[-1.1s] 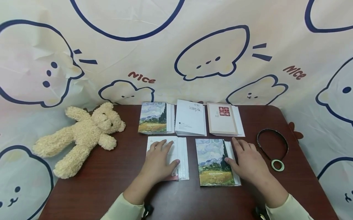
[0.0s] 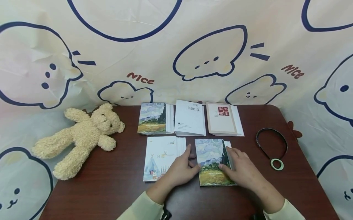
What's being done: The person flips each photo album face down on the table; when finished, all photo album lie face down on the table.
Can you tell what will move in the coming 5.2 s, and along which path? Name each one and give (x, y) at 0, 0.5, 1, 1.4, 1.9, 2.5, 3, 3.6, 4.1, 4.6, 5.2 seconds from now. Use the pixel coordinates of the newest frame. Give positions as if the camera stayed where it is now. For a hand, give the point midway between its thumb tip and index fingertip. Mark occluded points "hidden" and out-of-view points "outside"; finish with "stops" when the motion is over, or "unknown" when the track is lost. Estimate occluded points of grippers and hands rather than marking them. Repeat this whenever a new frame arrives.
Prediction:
landscape painting photo album with green spine: (216, 162) (215, 162) (215, 161) (215, 160) (213, 158) (209, 156) (205, 154) (201, 154) (202, 153) (206, 153) (211, 153)
left hand: (192, 154) (197, 159) (197, 158) (195, 157) (195, 156) (194, 151) (195, 150) (195, 149) (198, 149) (200, 148) (203, 152)
right hand: (219, 155) (216, 157) (215, 157) (214, 156) (212, 156) (208, 153) (206, 153) (201, 153) (202, 152) (207, 148) (215, 147)

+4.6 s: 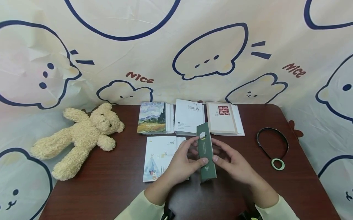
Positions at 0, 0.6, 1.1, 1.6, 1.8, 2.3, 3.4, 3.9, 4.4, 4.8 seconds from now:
landscape painting photo album with green spine: (206, 153) (211, 154) (215, 154) (218, 156) (219, 156) (221, 158) (216, 160) stops
left hand: (200, 148) (203, 153) (206, 158) (206, 162) (206, 163) (207, 164) (203, 163) (196, 158) (184, 153) (173, 152)
right hand: (207, 148) (215, 147) (221, 148) (227, 150) (229, 151) (231, 153) (229, 157) (220, 153) (206, 152) (195, 155)

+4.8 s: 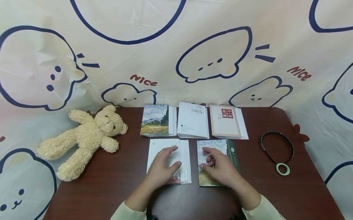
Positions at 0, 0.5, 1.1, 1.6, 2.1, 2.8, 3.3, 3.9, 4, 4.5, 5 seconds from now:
white photo album with tent drawing and blue spine: (168, 161) (168, 161) (168, 161) (167, 162) (166, 161) (163, 161) (164, 160) (165, 159) (165, 159) stops
left hand: (175, 155) (163, 154) (152, 154) (150, 155) (148, 154) (142, 153) (142, 154) (147, 155) (148, 155) (150, 154) (152, 153)
right hand: (198, 157) (185, 157) (176, 160) (174, 160) (173, 161) (170, 161) (169, 163) (169, 163) (169, 163) (167, 162) (164, 163)

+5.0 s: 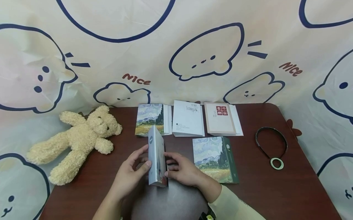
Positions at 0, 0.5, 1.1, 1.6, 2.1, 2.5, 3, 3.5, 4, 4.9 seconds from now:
white photo album with tent drawing and blue spine: (158, 157) (158, 157) (163, 156) (169, 156) (174, 156) (177, 156) (178, 157) (177, 158) (173, 160) (169, 161)
left hand: (147, 154) (150, 152) (156, 152) (161, 152) (166, 156) (168, 158) (166, 158) (164, 159) (161, 160) (155, 159)
right hand: (160, 163) (159, 160) (164, 154) (170, 148) (176, 145) (181, 145) (184, 146) (184, 148) (184, 151) (183, 155)

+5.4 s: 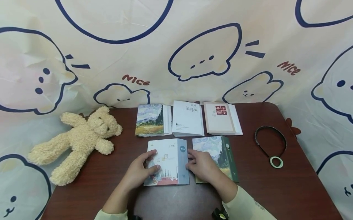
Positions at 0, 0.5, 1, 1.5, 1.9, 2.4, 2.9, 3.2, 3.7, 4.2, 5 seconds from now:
left hand: (155, 158) (157, 157) (165, 152) (176, 147) (187, 143) (197, 138) (205, 132) (206, 130) stops
right hand: (183, 157) (184, 157) (190, 155) (197, 146) (206, 140) (214, 133) (219, 128) (221, 126) stops

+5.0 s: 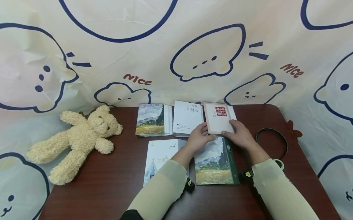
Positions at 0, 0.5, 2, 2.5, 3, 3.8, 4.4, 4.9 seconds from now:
beige photo album with red characters: (220, 119) (219, 118) (214, 116) (211, 114) (210, 113) (210, 112) (213, 112) (217, 111)
left hand: (208, 129) (207, 129) (206, 125) (205, 124) (206, 122) (207, 119) (211, 120) (213, 121)
right hand: (223, 126) (223, 125) (217, 123) (214, 122) (213, 122) (212, 122) (216, 118) (221, 115)

